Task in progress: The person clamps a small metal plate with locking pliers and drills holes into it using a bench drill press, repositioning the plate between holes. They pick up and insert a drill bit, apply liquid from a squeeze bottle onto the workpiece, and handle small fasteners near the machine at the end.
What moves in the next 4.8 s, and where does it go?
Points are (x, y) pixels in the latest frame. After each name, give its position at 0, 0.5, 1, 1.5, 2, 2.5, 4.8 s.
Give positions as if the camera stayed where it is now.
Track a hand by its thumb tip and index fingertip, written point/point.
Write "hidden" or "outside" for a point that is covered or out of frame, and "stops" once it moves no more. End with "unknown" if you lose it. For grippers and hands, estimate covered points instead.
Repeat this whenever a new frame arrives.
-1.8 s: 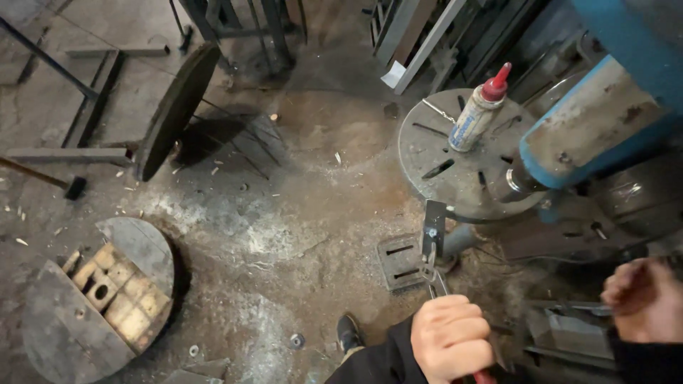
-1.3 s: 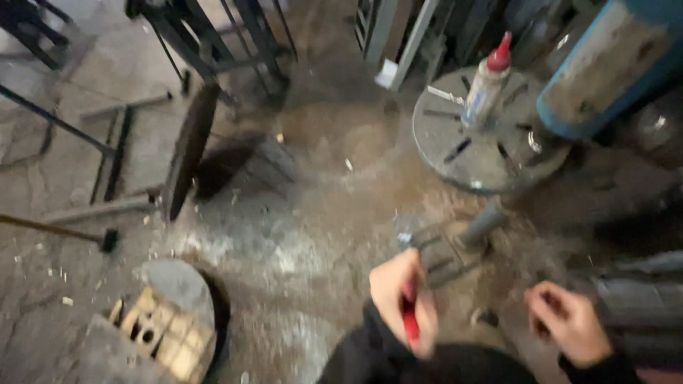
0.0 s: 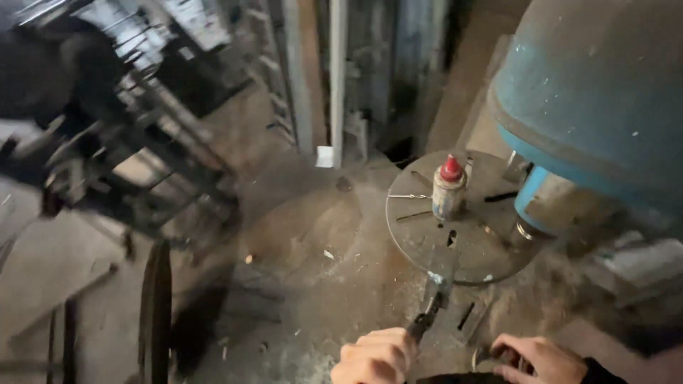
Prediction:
red-handled pliers: (416, 329) (280, 290) (266, 282) (266, 273) (225, 280) (264, 252) hidden
small metal plate: (441, 274) (366, 261) (344, 242) (334, 225) (257, 215) (328, 220) hidden
left hand: (376, 373)/outside (220, 287)/(238, 286) (209, 278)/(226, 274) (211, 273)/(223, 271) (175, 310)/(188, 305) (246, 264)/(262, 269) unknown
right hand: (500, 373)/(497, 356) outside outside outside outside/(470, 369) outside/(451, 365) (443, 279)/(439, 260)

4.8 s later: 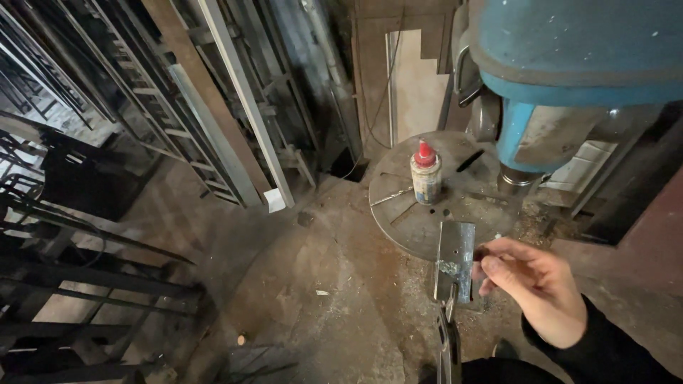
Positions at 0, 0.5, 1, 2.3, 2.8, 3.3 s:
red-handled pliers: hidden hidden (461, 314) (448, 278) (444, 268) (444, 268)
small metal plate: hidden hidden (456, 247) (449, 204) stops
right hand: (490, 272)/(475, 256) (522, 296)/(510, 287) (525, 366)/(519, 352) outside/(535, 374) outside/(534, 373) outside/(534, 368)

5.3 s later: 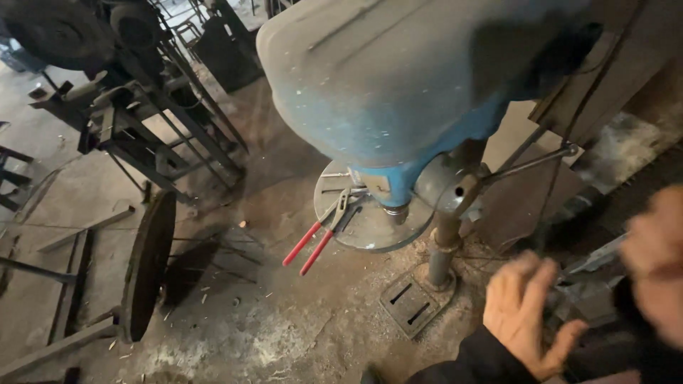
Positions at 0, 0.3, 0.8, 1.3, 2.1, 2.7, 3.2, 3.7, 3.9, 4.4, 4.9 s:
metal chuck key: hidden (460, 335) (413, 334) (398, 249) (400, 234) hidden hidden (379, 225) (379, 233) (374, 245) (377, 231)
steel drill chuck: (397, 214) (397, 214) (397, 214) (397, 214) (397, 214) (385, 227) (392, 225) (398, 226) (388, 223) stops
left hand: (583, 322)/(551, 262) (454, 368)/(448, 360) (411, 337)/(392, 330) (395, 259)/(397, 262) (406, 242)/(398, 249) (361, 215)/(389, 208) (355, 202)/(389, 196) (351, 208)/(385, 201) (343, 211)/(377, 202) (377, 256)/(376, 246) (378, 236)/(372, 225)
right hand: outside (581, 293)/(548, 302) (443, 355)/(418, 316) (430, 254)/(427, 254) (414, 233)/(412, 230) (408, 255)/(404, 247) (397, 253)/(387, 245) (402, 247)/(409, 259) (381, 236)/(405, 257) (399, 266)/(394, 266) (415, 247)/(426, 235)

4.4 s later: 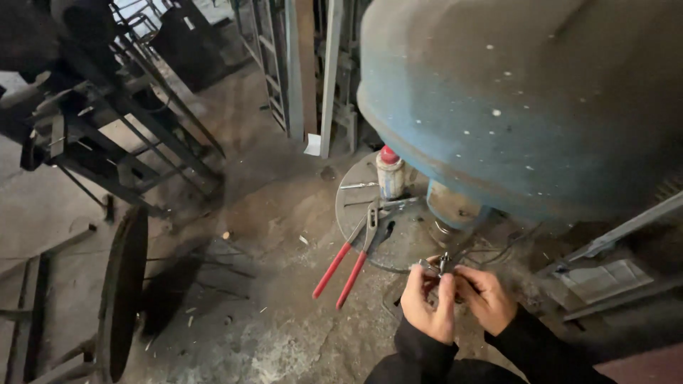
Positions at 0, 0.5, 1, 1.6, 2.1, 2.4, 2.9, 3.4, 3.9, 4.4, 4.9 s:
metal chuck key: (441, 266) (453, 252) (470, 254) (439, 245) (462, 250) (465, 248) (460, 245) (459, 247) (433, 258) (458, 246) (467, 246)
left hand: (448, 280)/(443, 267) (454, 258)/(449, 246) (461, 254)/(458, 246) (436, 243)/(431, 253) (470, 260)/(466, 251) (475, 260)/(475, 254) (466, 258)/(466, 262) (461, 255)/(457, 243) (441, 255)/(436, 257) (467, 255)/(467, 255) (473, 248)/(474, 254)
right hand: (456, 283)/(448, 283) (474, 262)/(485, 248) (456, 251)/(459, 239) (449, 245)/(459, 240) (449, 245)/(459, 241) (449, 244)/(459, 240) (455, 248)/(462, 238) (455, 252)/(456, 242) (453, 246)/(464, 245) (455, 249)/(462, 242) (443, 246)/(454, 247)

